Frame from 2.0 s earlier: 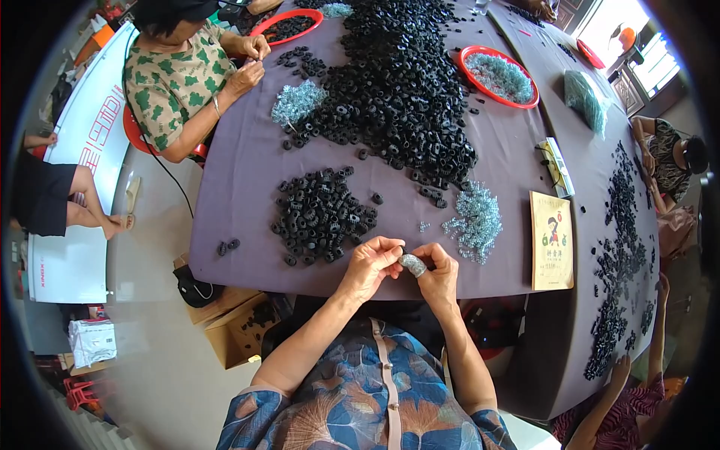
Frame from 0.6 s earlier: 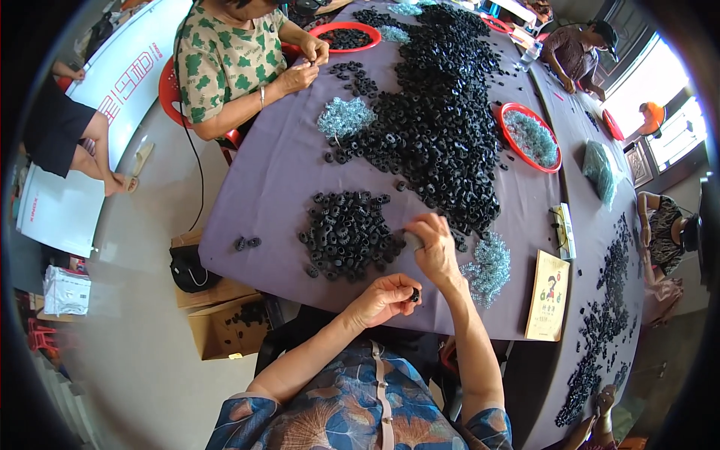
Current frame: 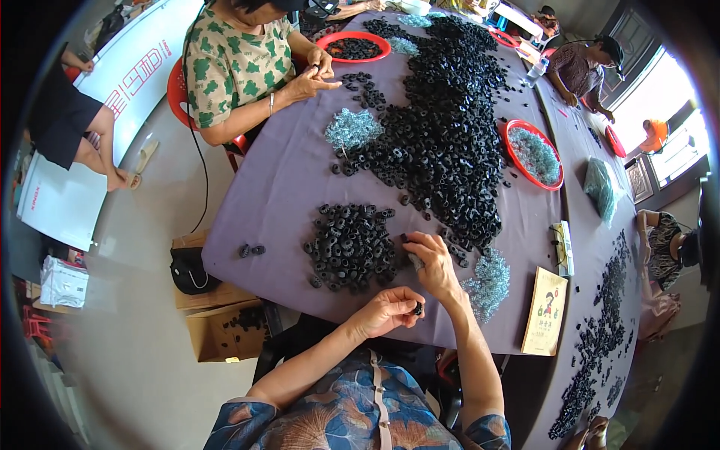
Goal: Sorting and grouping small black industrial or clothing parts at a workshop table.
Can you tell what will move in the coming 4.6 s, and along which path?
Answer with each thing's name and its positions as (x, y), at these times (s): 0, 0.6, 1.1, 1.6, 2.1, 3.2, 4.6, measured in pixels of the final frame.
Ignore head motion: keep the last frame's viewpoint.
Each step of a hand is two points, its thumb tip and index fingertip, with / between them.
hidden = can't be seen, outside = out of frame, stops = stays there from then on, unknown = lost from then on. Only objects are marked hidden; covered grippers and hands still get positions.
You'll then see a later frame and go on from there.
small black plastic clip piece: hidden hidden (436, 292) (424, 307) (422, 305) (420, 306) (425, 314)
right hand: (424, 261)/(409, 244) (430, 224)/(431, 218) (438, 299)/(439, 288) (426, 315)/(428, 307) (424, 313)/(427, 307) (421, 312)/(426, 309) (412, 322)/(421, 302)

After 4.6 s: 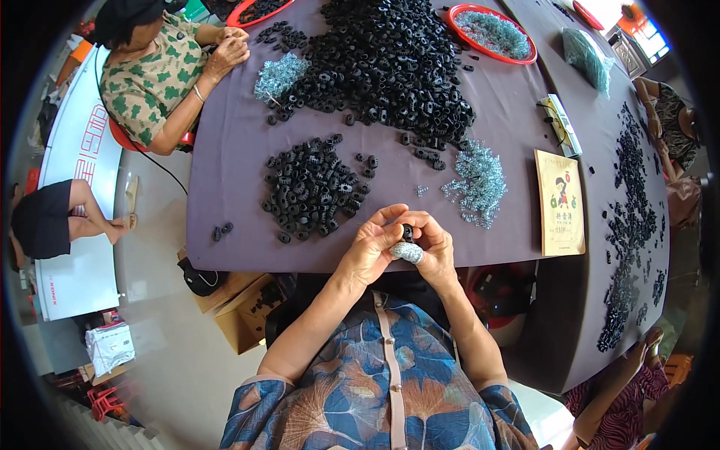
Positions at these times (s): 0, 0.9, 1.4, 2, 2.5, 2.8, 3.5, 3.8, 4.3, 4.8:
left hand: (397, 228)/(404, 208) (398, 227)/(405, 207) (399, 227)/(407, 210) (400, 226)/(409, 211) (269, 216)/(264, 212) (229, 219)/(223, 218) (224, 220)/(219, 217) (228, 220)/(216, 215) (228, 221)/(218, 216) (221, 225)/(212, 218)
right hand: (395, 249)/(400, 224) (392, 248)/(403, 222) (393, 249)/(402, 225) (396, 242)/(404, 224) (407, 237)/(411, 214) (403, 237)/(405, 219) (396, 240)/(399, 225) (438, 220)/(434, 205) (431, 187)/(425, 174) (438, 202)/(429, 189)

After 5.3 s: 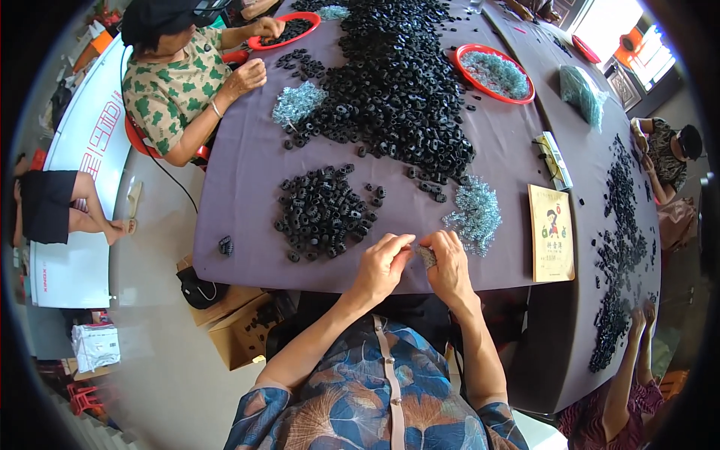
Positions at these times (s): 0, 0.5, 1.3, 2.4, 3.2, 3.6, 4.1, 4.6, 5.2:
small black plastic clip piece: hidden hidden hidden hidden hidden (403, 226) (407, 241) (408, 239) (399, 253)
left hand: (408, 251)/(410, 238) (410, 240)/(411, 244) (407, 237)/(407, 246) (408, 235)/(407, 249) (388, 195)/(377, 193) (399, 228)/(400, 224) (404, 242)/(406, 229) (401, 233)/(400, 232) (396, 240)/(397, 238)
right hand: (432, 254)/(428, 244) (431, 254)/(432, 238) (424, 252)/(419, 242) (418, 248)/(420, 243) (419, 252)/(419, 243) (421, 250)/(422, 242) (420, 251)/(421, 245) (419, 252)/(419, 245) (407, 250)/(414, 245)

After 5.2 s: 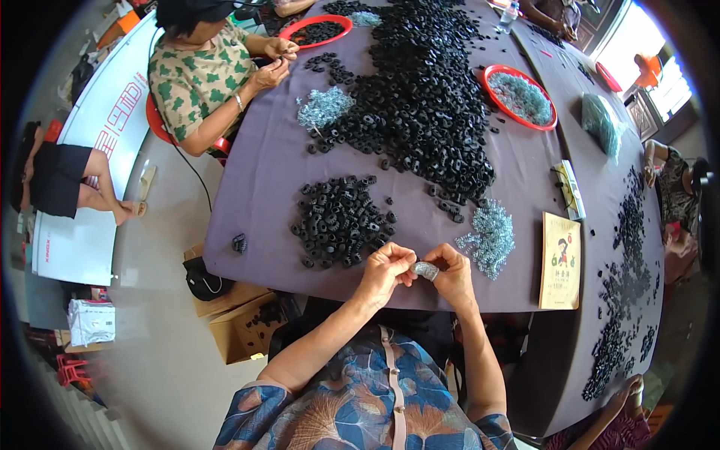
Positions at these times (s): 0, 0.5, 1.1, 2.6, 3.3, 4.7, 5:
small black plastic clip piece: (412, 268) (414, 259) (416, 254) (412, 257) stops
small black plastic clip piece: hidden hidden (432, 253) (416, 261) stops
right hand: (420, 266)/(427, 262) (408, 203)/(394, 192) (434, 254)/(435, 252) (418, 268)/(420, 265) stops

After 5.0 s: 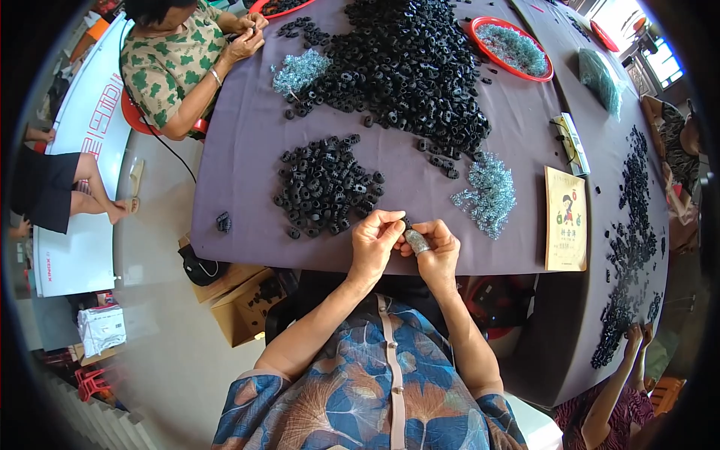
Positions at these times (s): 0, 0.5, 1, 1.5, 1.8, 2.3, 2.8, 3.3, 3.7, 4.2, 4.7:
small black plastic clip piece: (406, 223) (404, 225) (408, 228) (413, 232) (412, 231) (412, 231) (415, 233) (413, 233) (417, 234) (396, 239) (220, 218)
small black plastic clip piece: (408, 226) (406, 228) (409, 231) (414, 234) (413, 235) (413, 236) (416, 236) (414, 236) (418, 236) (398, 241) hidden
left hand: (401, 222)/(403, 214) (401, 220)/(403, 213) (404, 223)/(400, 205) (406, 225)/(409, 209) (406, 223)/(411, 207) (404, 228)/(408, 210) (405, 230)/(410, 212) (405, 228)/(409, 212) (409, 226)/(412, 214) (386, 231)/(386, 219) (229, 212)/(219, 210)
right hand: (411, 234)/(411, 231) (408, 234)/(411, 229) (408, 242)/(419, 221) (397, 247)/(408, 222) (396, 248)/(408, 222) (397, 248)/(407, 223) (399, 242)/(408, 226) (398, 242)/(408, 226) (402, 240)/(413, 227) (409, 242)/(422, 206) (418, 231)/(418, 214)

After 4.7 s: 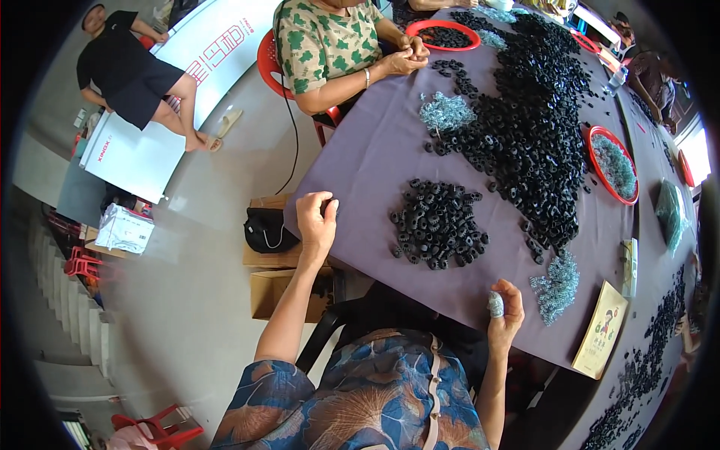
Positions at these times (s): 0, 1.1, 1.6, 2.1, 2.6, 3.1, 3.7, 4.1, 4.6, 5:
small black plastic clip piece: (327, 204) (314, 216) hidden hidden hidden hidden hidden hidden hidden hidden
left hand: (337, 203)/(331, 196) (323, 210)/(318, 212) (290, 274)/(284, 273) (284, 248)/(282, 245) (429, 252)/(431, 247) (446, 260)/(447, 242) (454, 236)/(456, 219) (486, 218)/(483, 199) (481, 209)/(479, 202) (503, 202)/(508, 184)

